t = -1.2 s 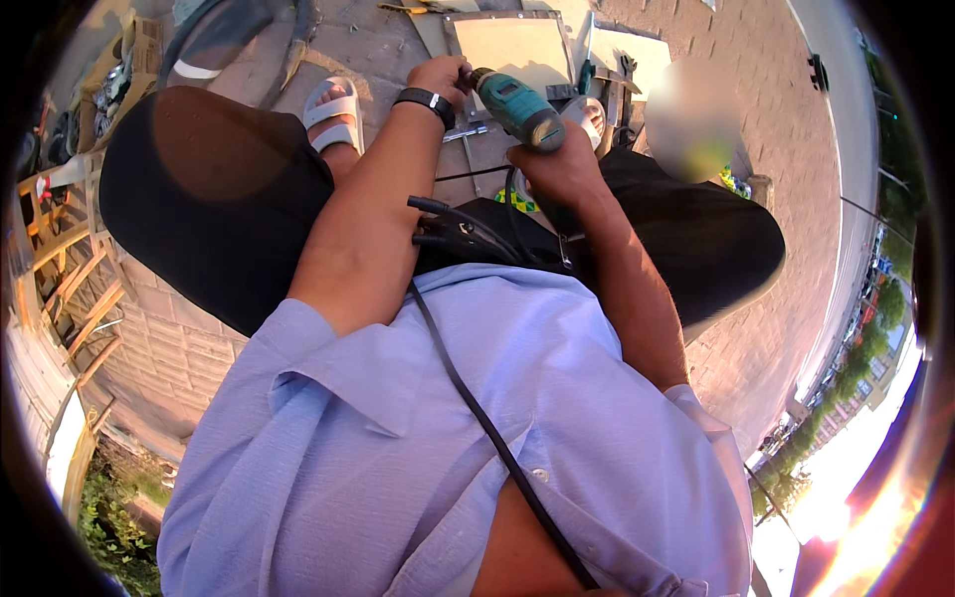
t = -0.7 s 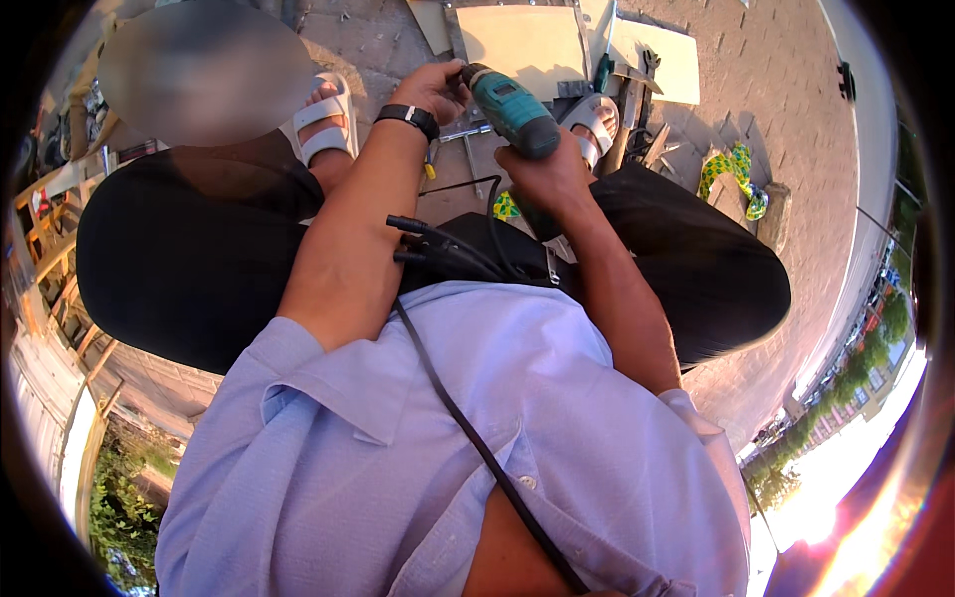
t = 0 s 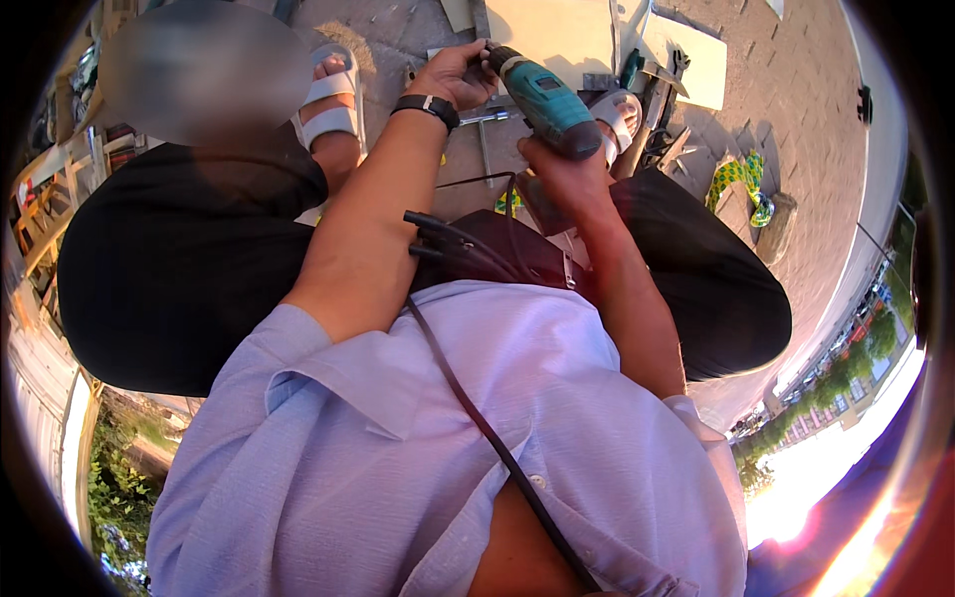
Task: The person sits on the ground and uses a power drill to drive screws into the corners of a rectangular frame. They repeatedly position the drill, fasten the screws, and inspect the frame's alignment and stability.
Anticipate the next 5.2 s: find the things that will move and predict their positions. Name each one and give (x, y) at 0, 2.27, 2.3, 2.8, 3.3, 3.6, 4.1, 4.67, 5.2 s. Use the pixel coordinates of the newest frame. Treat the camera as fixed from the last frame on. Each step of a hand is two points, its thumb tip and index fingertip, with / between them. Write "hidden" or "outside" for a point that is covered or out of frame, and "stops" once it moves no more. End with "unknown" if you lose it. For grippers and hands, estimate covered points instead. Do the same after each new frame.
teal cordless power drill: (549, 109) (546, 97) (546, 96) (558, 89) (559, 96) stops
left hand: (479, 40)/(486, 41) (498, 64)/(502, 65) (498, 64)/(502, 65) (494, 41)/(520, 63) (536, 45)/(542, 59) stops
right hand: (526, 142)/(533, 134) (529, 128)/(536, 123) (529, 128)/(536, 122) (540, 122)/(540, 108) (538, 120)/(540, 118) (539, 121)/(543, 119) stops

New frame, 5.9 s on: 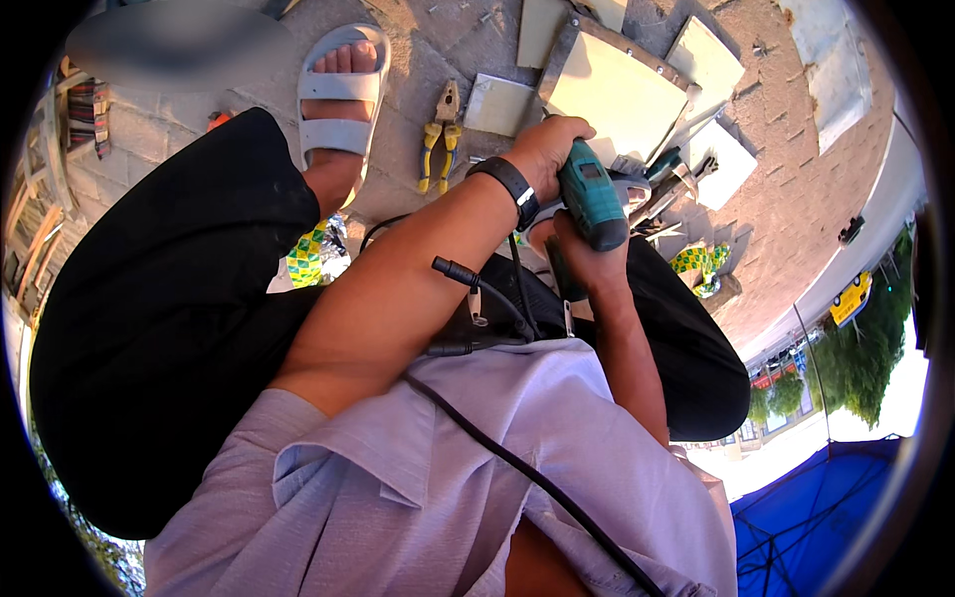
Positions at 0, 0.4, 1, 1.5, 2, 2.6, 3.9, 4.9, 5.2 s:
teal cordless power drill: (591, 196) (593, 194) (586, 188) (587, 188) (590, 189) (587, 194) (584, 195) (613, 209) (614, 208)
small screw: hidden hidden hidden hidden hidden hidden hidden (543, 87) (571, 81)
left hand: (593, 125)/(587, 134) (591, 122)/(584, 133) (548, 93)/(569, 122) (516, 94)/(543, 120) (527, 94)/(551, 108) (553, 98)/(558, 100) (427, 4)/(422, 4) (564, 66)/(562, 71) (570, 69)/(566, 77)
right hand: (562, 214)/(567, 209) (552, 204)/(577, 191) (553, 197)/(572, 181) (550, 202)/(562, 193) (552, 208)/(560, 198) (550, 213)/(561, 204) (547, 216)/(561, 205) (565, 220)/(581, 198) (566, 218)/(581, 197)

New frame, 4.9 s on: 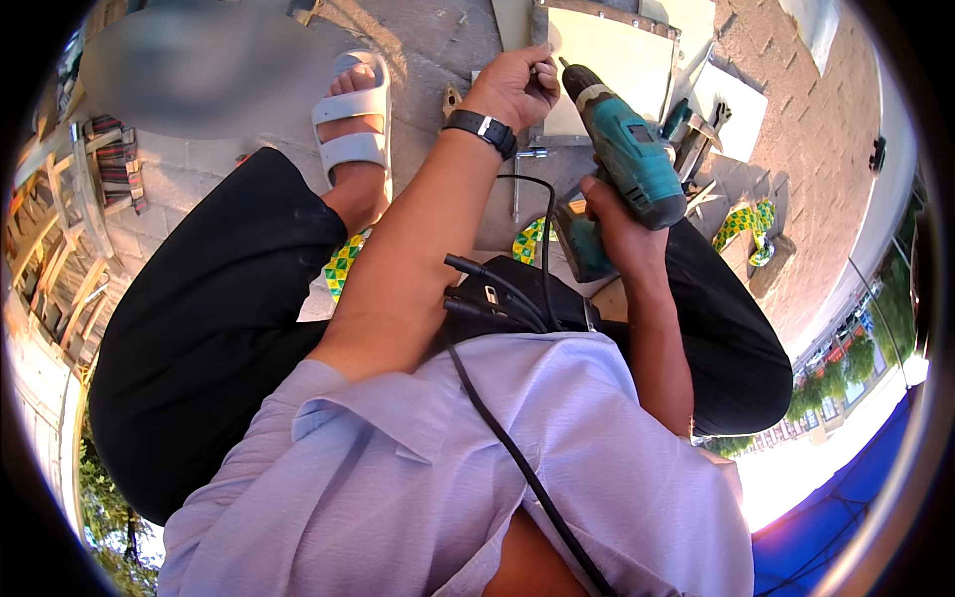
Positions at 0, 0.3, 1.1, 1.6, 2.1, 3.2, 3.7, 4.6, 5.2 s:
teal cordless power drill: (633, 160) (633, 158) (614, 166) (609, 166) (606, 158) stops
small screw: (534, 70) (557, 57) (548, 92) (545, 98) (544, 95) hidden hidden hidden (539, 90)
left hand: (546, 45)/(546, 51) (552, 46)/(552, 55) (546, 86)/(553, 91) (543, 95)/(546, 99) (544, 94)/(546, 97) (584, 78)/(598, 102) (585, 80)/(596, 103) stops
right hand: (588, 182)/(599, 159) (589, 181)/(599, 158) (580, 193)/(593, 174) (576, 196)/(588, 178) (575, 187)/(583, 174) (583, 185)/(583, 166) (585, 191)/(586, 172) (580, 190)/(583, 177) (583, 188)/(585, 180)

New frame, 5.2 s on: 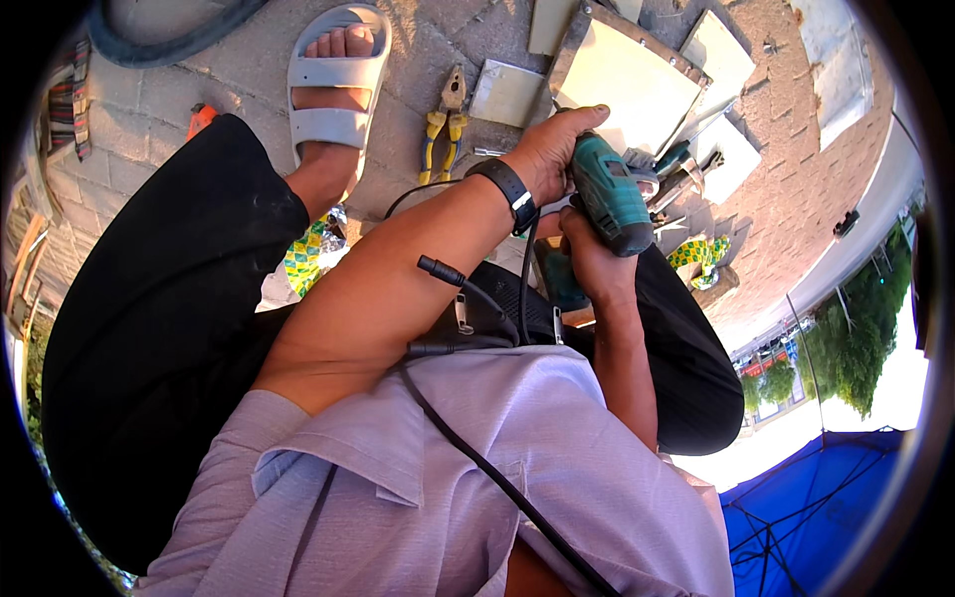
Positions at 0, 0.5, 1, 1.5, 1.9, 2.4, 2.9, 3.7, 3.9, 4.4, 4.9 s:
teal cordless power drill: (609, 196) (609, 193) (609, 192) (607, 187) (605, 179) (735, 401) (772, 427) (768, 402) (772, 396) (787, 384) (779, 390)
rectangular metal frame with beige panel: (627, 84) (627, 84) (627, 84) (627, 84) (627, 84) (627, 84) (627, 84) (598, 90) stops
left hand: (605, 100)/(602, 131) (605, 100)/(603, 126) (604, 98)/(601, 124) (604, 96)/(599, 124) (565, 79)/(570, 118) outside (508, 37)/(493, 30) (527, 49)/(510, 42) (534, 50)/(518, 46) (560, 20)/(539, 19) (548, 15)/(535, 12)
right hand: (568, 213)/(572, 205) (570, 208)/(574, 210) (568, 214)/(573, 197) (568, 210)/(570, 192) (571, 208)/(581, 187) (700, 392)/(723, 370) (782, 423)/(800, 402) (776, 387)/(789, 356) (776, 377)/(788, 343) (785, 362)/(796, 327) (786, 365)/(795, 333)

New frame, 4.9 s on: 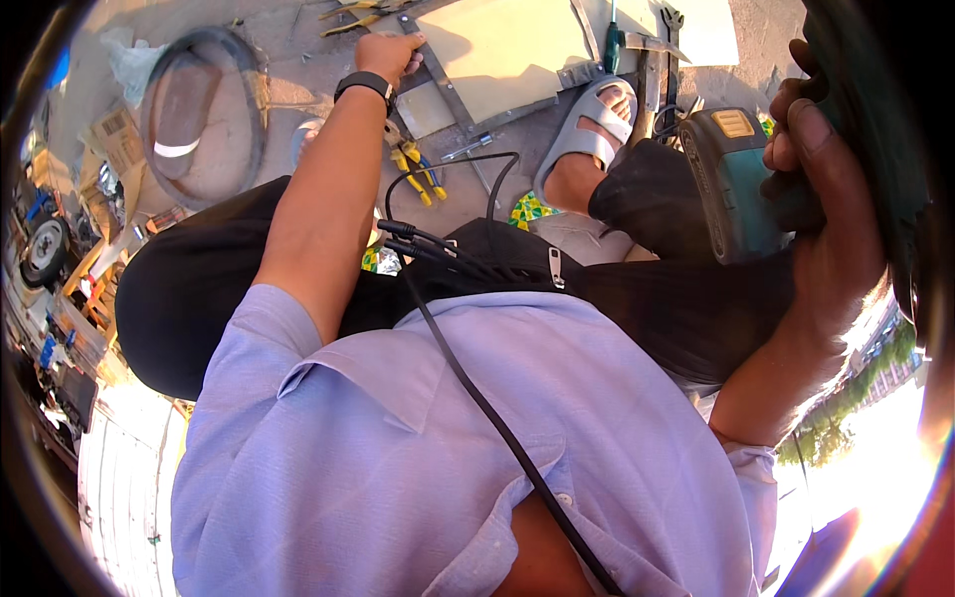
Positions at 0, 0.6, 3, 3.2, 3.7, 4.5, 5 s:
teal cordless power drill: (843, 172) (819, 264) (474, 165) (495, 188) (499, 209) (514, 207) (518, 190)
rectangular metal frame with beige panel: (504, 52) (505, 50) (84, 373) (128, 324) (179, 328) (468, 73) (444, 87)
left hand: (423, 36)/(416, 42) (432, 6)/(427, 7) unknown
right hand: (794, 108)/(789, 64) (793, 198)/(803, 164) (520, 188)/(520, 170) (535, 211)/(535, 193) (545, 223)/(541, 206) (556, 221)/(556, 205) (554, 202)/(555, 189)

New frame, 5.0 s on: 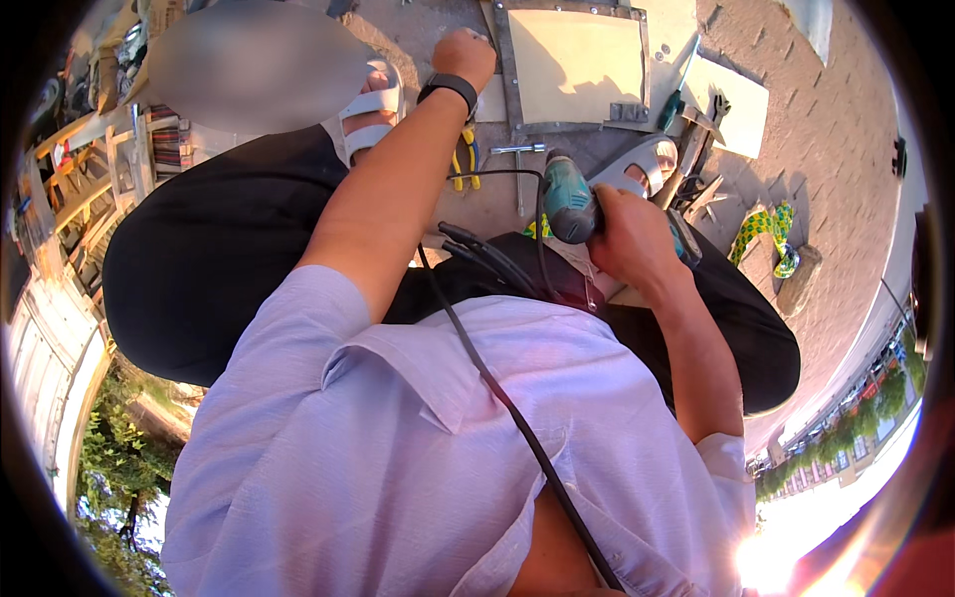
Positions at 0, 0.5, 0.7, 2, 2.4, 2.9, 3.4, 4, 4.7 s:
teal cordless power drill: (573, 200) (573, 204) (578, 207) (691, 177) (668, 193) (622, 169) stops
left hand: (487, 43)/(476, 42) (451, 55)/(448, 50) (443, 45)/(434, 43) (510, 78)/(510, 81) (540, 97)/(539, 100) (550, 96)/(551, 102) (558, 104)/(563, 109) stops
right hand: (603, 220)/(607, 209) (604, 226)/(608, 216) (609, 232)/(612, 214) (666, 210)/(673, 206) (629, 202)/(631, 199) (592, 196)/(596, 182) (596, 196)/(599, 187) (595, 191)/(599, 184) (588, 187)/(595, 178)

